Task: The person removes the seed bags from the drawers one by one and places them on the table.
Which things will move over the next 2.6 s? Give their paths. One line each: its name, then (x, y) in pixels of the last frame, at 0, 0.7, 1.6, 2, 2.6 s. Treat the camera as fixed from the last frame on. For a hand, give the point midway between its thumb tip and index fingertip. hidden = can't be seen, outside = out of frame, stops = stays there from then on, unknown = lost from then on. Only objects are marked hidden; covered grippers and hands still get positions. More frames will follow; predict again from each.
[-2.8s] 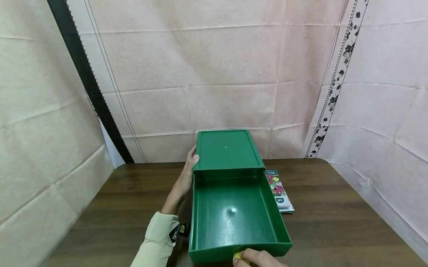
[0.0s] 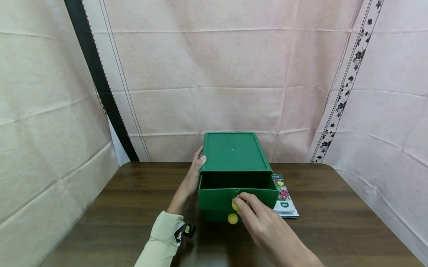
green plastic drawer with yellow knob: (237, 192) (235, 185) (235, 180) stops
right hand: (234, 211) (234, 194) (231, 188) stops

